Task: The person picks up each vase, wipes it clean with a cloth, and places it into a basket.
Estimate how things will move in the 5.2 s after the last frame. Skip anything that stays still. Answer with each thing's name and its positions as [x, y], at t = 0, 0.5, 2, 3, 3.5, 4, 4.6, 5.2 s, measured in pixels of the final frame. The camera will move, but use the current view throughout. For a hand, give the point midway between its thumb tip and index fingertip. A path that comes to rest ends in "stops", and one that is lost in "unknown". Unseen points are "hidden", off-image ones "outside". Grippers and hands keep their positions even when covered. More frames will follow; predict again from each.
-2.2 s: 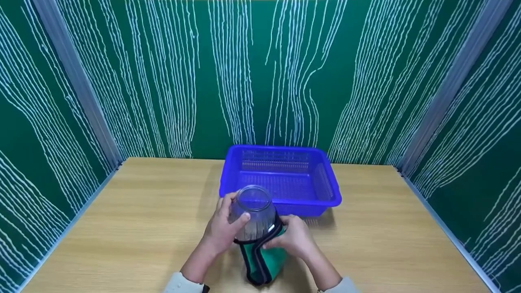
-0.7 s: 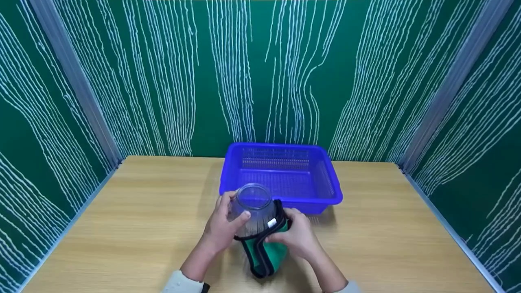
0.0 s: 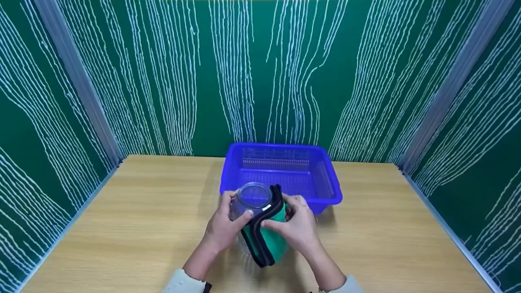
green cloth with black trim: [266, 231] [266, 233] [265, 260] [263, 250] [266, 234] [265, 231] [264, 232] [262, 244]
right hand: [281, 205] [278, 206] [277, 241] [278, 231] [280, 209] [276, 208] [276, 210] [278, 226]

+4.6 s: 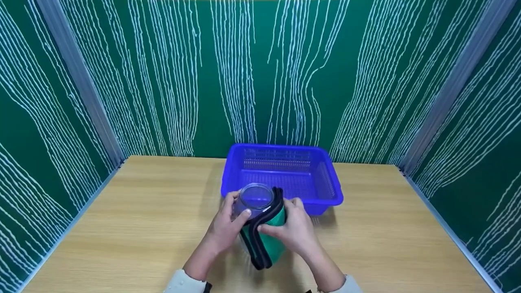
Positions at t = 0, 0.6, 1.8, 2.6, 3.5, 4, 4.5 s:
green cloth with black trim: [265, 233] [264, 244] [264, 258] [264, 243] [268, 232] stops
right hand: [277, 211] [279, 226] [276, 236] [278, 223] [282, 209] [280, 203] [281, 200]

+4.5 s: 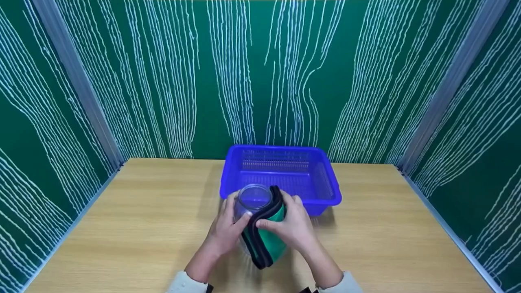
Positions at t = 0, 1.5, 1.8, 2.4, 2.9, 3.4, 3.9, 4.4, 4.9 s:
green cloth with black trim: [265, 233] [264, 237] [264, 240] [263, 252] [263, 260] [263, 259] [263, 249] [263, 244] [265, 242]
right hand: [278, 201] [279, 213] [280, 215] [276, 232] [275, 239] [275, 237] [277, 227] [278, 223] [277, 219]

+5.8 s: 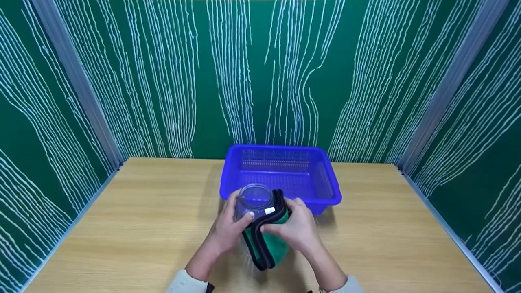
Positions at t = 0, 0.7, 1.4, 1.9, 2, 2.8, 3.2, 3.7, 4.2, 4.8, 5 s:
green cloth with black trim: [267, 234] [267, 232] [264, 241] [263, 249] [264, 252] [265, 256] [267, 241] [269, 230] stops
right hand: [280, 211] [277, 209] [278, 220] [278, 229] [278, 230] [277, 229] [281, 218] [282, 207] stops

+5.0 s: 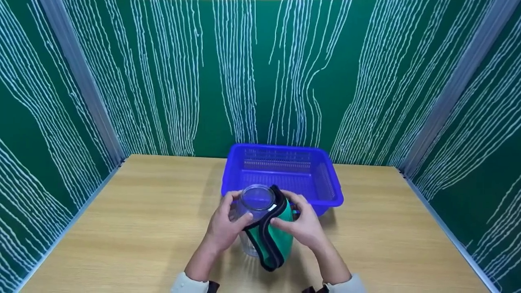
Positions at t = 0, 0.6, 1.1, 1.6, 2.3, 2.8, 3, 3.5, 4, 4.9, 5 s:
green cloth with black trim: [273, 231] [272, 229] [271, 233] [270, 247] [270, 257] [271, 254] [271, 240] [274, 229] [271, 235] [270, 259] [269, 260]
right hand: [285, 204] [284, 199] [282, 208] [282, 222] [277, 233] [279, 226] [283, 215] [283, 202] [281, 213] [280, 237] [281, 235]

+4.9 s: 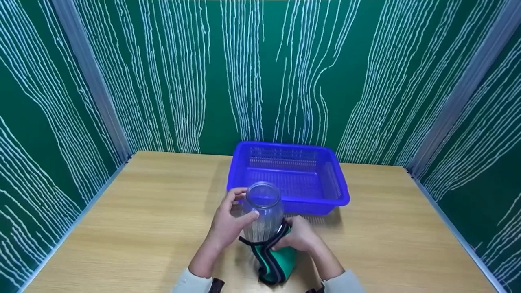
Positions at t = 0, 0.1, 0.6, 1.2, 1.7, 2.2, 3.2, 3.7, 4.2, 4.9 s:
green cloth with black trim: [275, 257] [275, 257] [277, 240] [279, 229] [275, 238] [274, 248] [275, 254] [278, 236] [281, 227] [278, 233]
right hand: [286, 235] [287, 233] [291, 217] [292, 205] [289, 216] [286, 224] [286, 229] [290, 215] [291, 205] [292, 211]

